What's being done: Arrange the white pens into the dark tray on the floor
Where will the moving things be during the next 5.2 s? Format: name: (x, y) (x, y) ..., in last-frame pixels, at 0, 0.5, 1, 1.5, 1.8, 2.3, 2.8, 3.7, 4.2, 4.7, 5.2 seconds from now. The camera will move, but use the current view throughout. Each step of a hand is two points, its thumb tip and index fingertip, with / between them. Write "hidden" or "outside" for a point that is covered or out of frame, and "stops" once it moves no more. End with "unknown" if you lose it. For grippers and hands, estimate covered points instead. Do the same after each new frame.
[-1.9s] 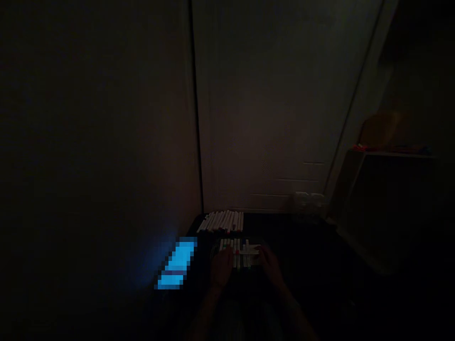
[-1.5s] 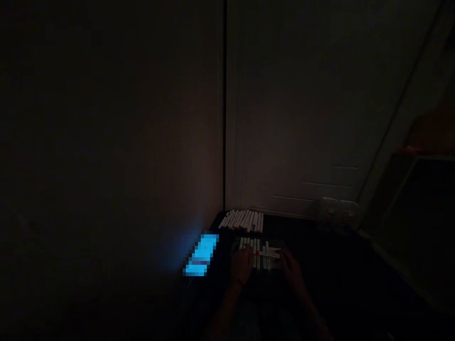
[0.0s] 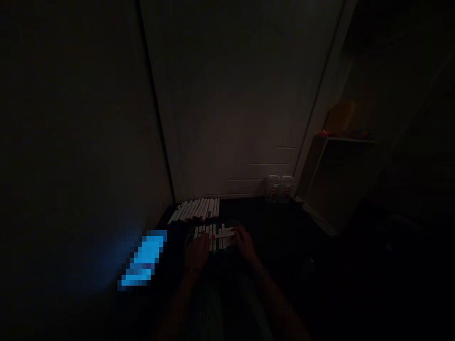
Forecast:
left hand: (208, 238)/(208, 235) (207, 241)/(208, 236) (206, 246)/(209, 242) (207, 250)/(209, 246) (210, 250)/(213, 245) (210, 246)/(213, 240) (208, 244)/(211, 239) (205, 246)/(209, 242) stops

